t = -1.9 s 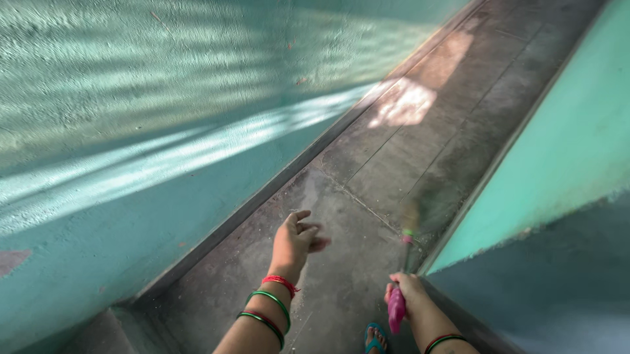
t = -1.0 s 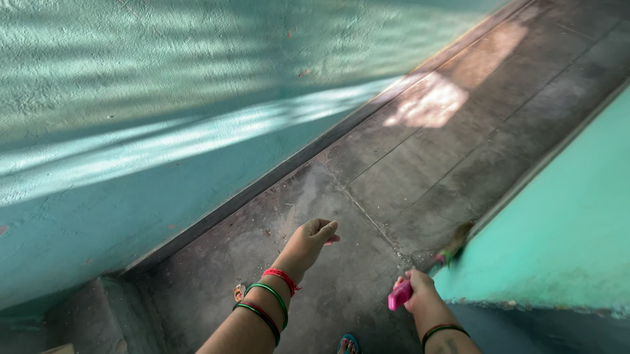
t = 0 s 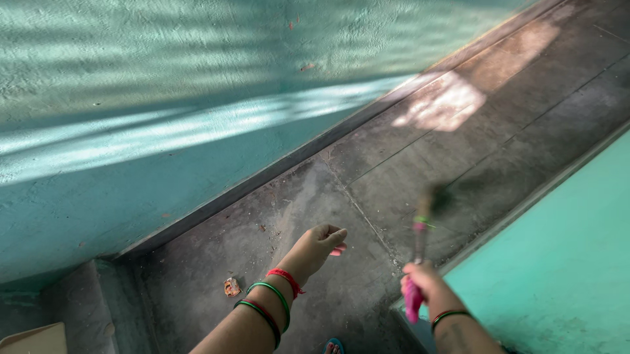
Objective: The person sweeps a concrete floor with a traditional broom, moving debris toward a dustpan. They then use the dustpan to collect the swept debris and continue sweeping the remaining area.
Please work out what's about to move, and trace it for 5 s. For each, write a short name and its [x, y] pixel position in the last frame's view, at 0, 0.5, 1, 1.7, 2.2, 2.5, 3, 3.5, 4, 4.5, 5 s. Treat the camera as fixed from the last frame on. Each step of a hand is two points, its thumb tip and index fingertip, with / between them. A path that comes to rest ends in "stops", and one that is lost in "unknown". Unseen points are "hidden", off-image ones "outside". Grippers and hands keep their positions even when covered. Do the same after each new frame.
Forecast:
grass broom with pink handle: [419, 244] [364, 239] [468, 224] [381, 224] [470, 237] [410, 231] [365, 229] [365, 215] [326, 226] [337, 219] [323, 256]
left hand: [343, 231]/[342, 237] [341, 223]/[341, 228] [390, 217]/[384, 222] [356, 222]/[354, 229] [339, 235]/[339, 242] [334, 236]/[334, 242] [304, 247]/[308, 251] [247, 254]/[256, 256] [216, 262]/[229, 265] [188, 283]/[202, 283] [184, 286]/[200, 285]
right hand: [403, 268]/[407, 272] [376, 288]/[381, 276] [440, 225]/[443, 228] [407, 269]/[412, 261] [447, 252]/[448, 257] [414, 281]/[422, 262] [414, 276]/[415, 243] [376, 246]/[378, 247] [356, 249]/[355, 242] [375, 254]/[383, 252] [376, 278]/[372, 264]

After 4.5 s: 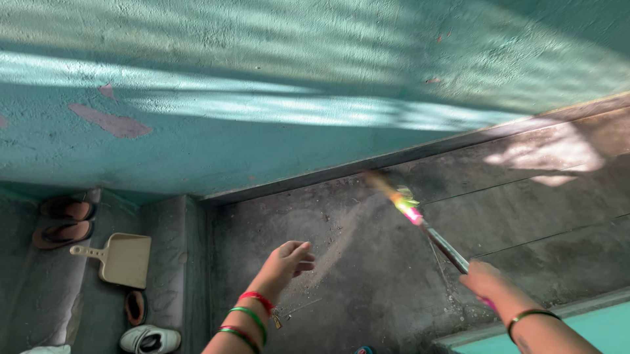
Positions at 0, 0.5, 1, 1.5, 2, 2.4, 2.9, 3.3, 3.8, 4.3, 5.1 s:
grass broom with pink handle: [431, 233] [415, 263] [418, 242] [405, 264] [381, 295] [398, 309] [370, 347] outside outside outside outside
left hand: [305, 242]/[311, 247] [304, 243]/[310, 247] [304, 253]/[310, 258] [284, 247]/[293, 250] [250, 285]/[261, 289] [258, 303]/[270, 301] [238, 329]/[249, 329] [248, 344]/[260, 342] outside outside outside
right hand: [466, 281]/[473, 282] [471, 304]/[466, 290] [440, 278]/[441, 273] [471, 306]/[461, 284] [419, 340]/[414, 319] outside/[459, 343] outside outside outside outside outside

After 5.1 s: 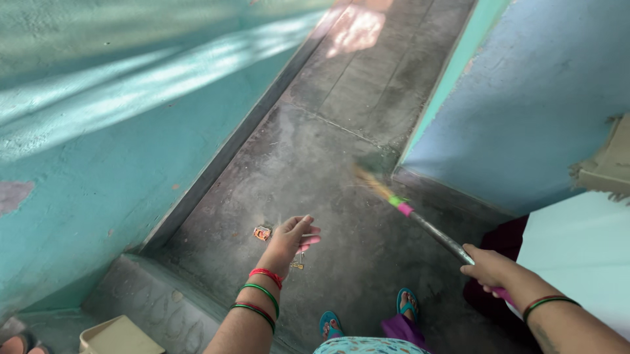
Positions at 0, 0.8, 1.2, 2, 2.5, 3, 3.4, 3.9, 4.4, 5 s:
grass broom with pink handle: [429, 228] [454, 258] [515, 276] [488, 287] [467, 321] outside [493, 331] [432, 285] [429, 212] [398, 156]
left hand: [307, 217]/[313, 220] [355, 230]/[358, 233] [378, 282]/[379, 279] [377, 317]/[377, 310] [399, 329]/[396, 322] [462, 339]/[458, 336] [424, 326]/[421, 319] [335, 270]/[337, 265] [300, 210]/[306, 210] [309, 160]/[313, 165]
right hand: [463, 269]/[461, 245] [457, 279]/[455, 288] [494, 278]/[496, 283] [512, 329]/[506, 305] outside/[490, 333] outside outside/[521, 350] [470, 319]/[455, 298] [454, 245]/[449, 228] [431, 163]/[418, 157]

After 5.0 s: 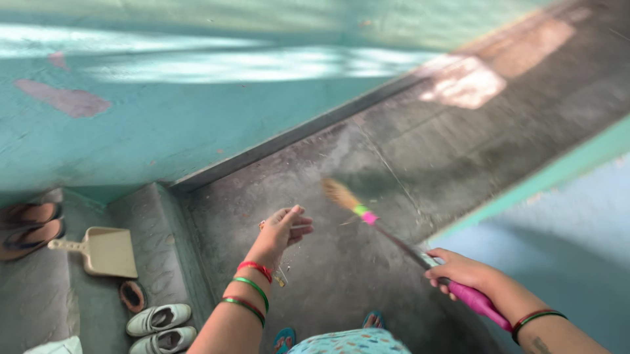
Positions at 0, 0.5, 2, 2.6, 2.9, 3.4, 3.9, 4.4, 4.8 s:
grass broom with pink handle: [402, 246] [379, 231] [304, 133] [294, 118] [293, 128] [272, 129] [244, 140] [255, 118] [262, 142]
left hand: [296, 207]/[303, 211] [294, 206]/[300, 208] [222, 149]/[231, 154] [247, 135]/[253, 142] [248, 150]/[253, 156] [247, 133]/[253, 139] [245, 152]/[250, 159] [245, 164]/[252, 168] [253, 175]/[258, 178]
right hand: [428, 275]/[423, 258] [407, 250]/[399, 234] [330, 141]/[324, 138] [324, 115]/[314, 118] [324, 119]/[308, 122] [298, 123]/[289, 125] [268, 134]/[262, 135] [285, 102]/[270, 104] [291, 124]/[276, 126]

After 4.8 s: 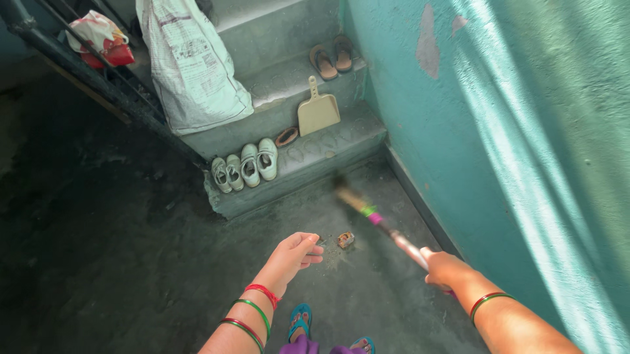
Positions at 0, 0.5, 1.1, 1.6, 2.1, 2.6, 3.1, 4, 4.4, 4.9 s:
grass broom with pink handle: [399, 239] [443, 251] [419, 268] [424, 295] [385, 303] [391, 322] [405, 336] outside [357, 348] [342, 321]
left hand: [311, 236]/[318, 240] [291, 212]/[300, 216] [307, 226]/[314, 229] [305, 211]/[316, 216] [268, 225]/[280, 231] [266, 235]/[280, 240] [249, 257]/[263, 258] [263, 249]/[275, 255] [265, 249]/[278, 254] [234, 230]/[248, 233]
right hand: [428, 279]/[426, 258] [476, 294]/[483, 283] [480, 321]/[470, 294] outside/[476, 343] outside/[417, 343] outside outside outside outside outside

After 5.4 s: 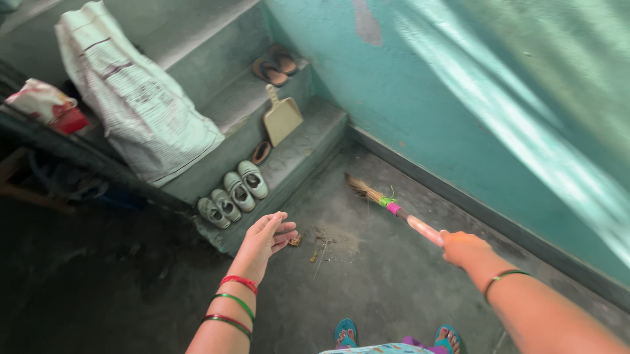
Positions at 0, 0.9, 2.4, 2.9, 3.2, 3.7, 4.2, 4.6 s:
grass broom with pink handle: [413, 222] [441, 219] [411, 275] outside outside [417, 276] [442, 235] [499, 233]
left hand: [277, 215]/[287, 215] [352, 257]/[352, 253] outside outside outside outside/[315, 351] [365, 310]/[364, 305] [392, 270]/[388, 269]
right hand: [446, 255]/[444, 238] [507, 217]/[499, 204] [454, 257]/[439, 247] outside [412, 329]/[402, 322] [467, 259]/[456, 248] [488, 229]/[482, 218] [549, 212]/[528, 204]

